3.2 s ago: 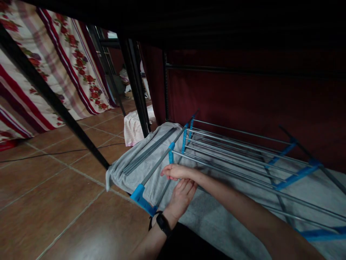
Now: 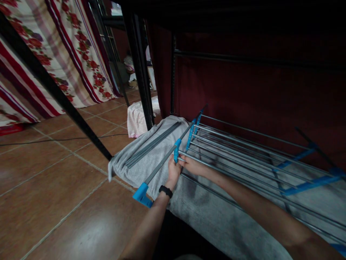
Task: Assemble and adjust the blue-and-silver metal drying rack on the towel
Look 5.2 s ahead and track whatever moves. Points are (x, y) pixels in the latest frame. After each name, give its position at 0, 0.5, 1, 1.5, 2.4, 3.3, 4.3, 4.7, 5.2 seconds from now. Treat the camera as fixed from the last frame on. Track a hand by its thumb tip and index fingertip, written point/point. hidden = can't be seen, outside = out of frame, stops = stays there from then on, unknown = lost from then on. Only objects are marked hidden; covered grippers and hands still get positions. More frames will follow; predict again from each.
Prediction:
silver metal rod: (238, 186) (238, 185) (237, 187) (236, 188) (231, 182) (236, 184) stops
silver metal rod: (243, 181) (243, 181) (243, 181) (243, 181) (238, 173) (240, 178) (246, 182) (246, 182) (243, 179)
right hand: (178, 162)/(175, 163) (179, 162)/(176, 160) (202, 179)/(196, 167) (224, 175)/(223, 168) (230, 172)/(232, 173) (230, 174)/(233, 177) (236, 179)/(239, 181) (235, 178)/(237, 180) (232, 175)/(234, 178)

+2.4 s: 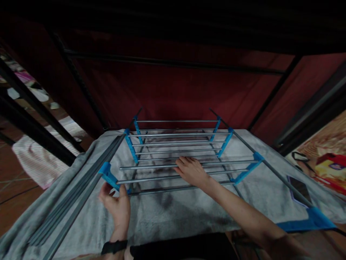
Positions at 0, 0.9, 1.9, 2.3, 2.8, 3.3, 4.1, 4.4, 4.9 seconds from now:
silver metal rod: (181, 165) (183, 169) (186, 171) (186, 171) (184, 169) (178, 166) stops
left hand: (124, 185)/(111, 183) (115, 177)/(116, 176) (115, 176)/(116, 176) (116, 177)/(117, 176) (117, 181)/(112, 176) (165, 174)/(172, 164) (169, 170)/(175, 163) stops
right hand: (175, 169)/(178, 168) (175, 170)/(179, 170) (178, 173)/(183, 172) (177, 173)/(182, 172) (175, 172)/(180, 171) (178, 170)/(180, 170) (252, 173)/(258, 166) (250, 169)/(256, 156) (248, 170)/(256, 158)

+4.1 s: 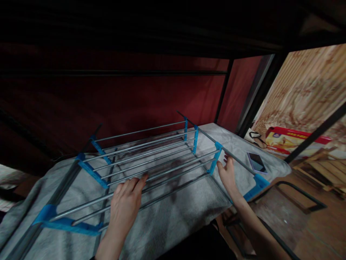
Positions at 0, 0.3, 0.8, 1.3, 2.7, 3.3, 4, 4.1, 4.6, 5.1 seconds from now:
left hand: (139, 186)/(147, 176) (139, 187)/(147, 175) (139, 186)/(147, 175) (155, 181)/(156, 172) (175, 181)/(184, 169) (186, 167)/(188, 163) (191, 163)/(194, 159) (191, 175)/(198, 166) (124, 245)/(130, 230) outside
right hand: (218, 162)/(222, 154) (215, 158)/(218, 146) (214, 160)/(218, 147) (214, 159)/(217, 149) (214, 153)/(213, 151) (213, 151)/(213, 150) (214, 151)/(212, 149) (216, 156)/(216, 151) (211, 182)/(214, 176) (204, 193)/(203, 186)

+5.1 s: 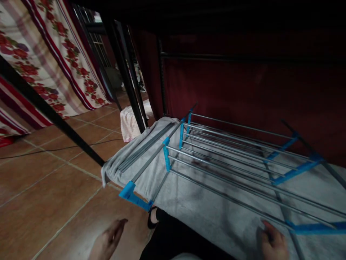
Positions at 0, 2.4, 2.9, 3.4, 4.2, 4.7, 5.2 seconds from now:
silver metal rod: hidden (226, 222) (223, 213) (215, 201) (215, 196) (218, 191) (220, 187)
right hand: (261, 231)/(262, 223) (261, 220)/(252, 217) (265, 215)/(260, 214) (266, 213)/(260, 212) (187, 187)/(181, 182) (184, 178)/(181, 174) (185, 176)/(183, 172)

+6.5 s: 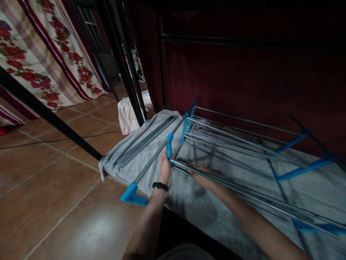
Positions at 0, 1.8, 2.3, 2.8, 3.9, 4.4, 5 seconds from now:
silver metal rod: (223, 189) (218, 186) (216, 181) (216, 184) (215, 205) (216, 197) (221, 198)
right hand: (189, 170)/(187, 168) (184, 169)/(181, 166) (183, 171)/(182, 167) (188, 179)/(184, 169) (245, 217)/(238, 216) (242, 213)/(232, 209) (242, 203)/(238, 194)

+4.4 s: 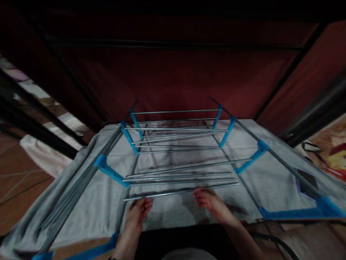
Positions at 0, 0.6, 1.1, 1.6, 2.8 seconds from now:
left hand: (146, 198)/(144, 199) (150, 197)/(152, 194) (153, 193)/(158, 188) (176, 181)/(183, 173) (177, 176)/(182, 171)
right hand: (201, 192)/(196, 192) (203, 181)/(199, 175) (204, 178)/(200, 173) (200, 173)/(196, 171) (239, 169)/(237, 168)

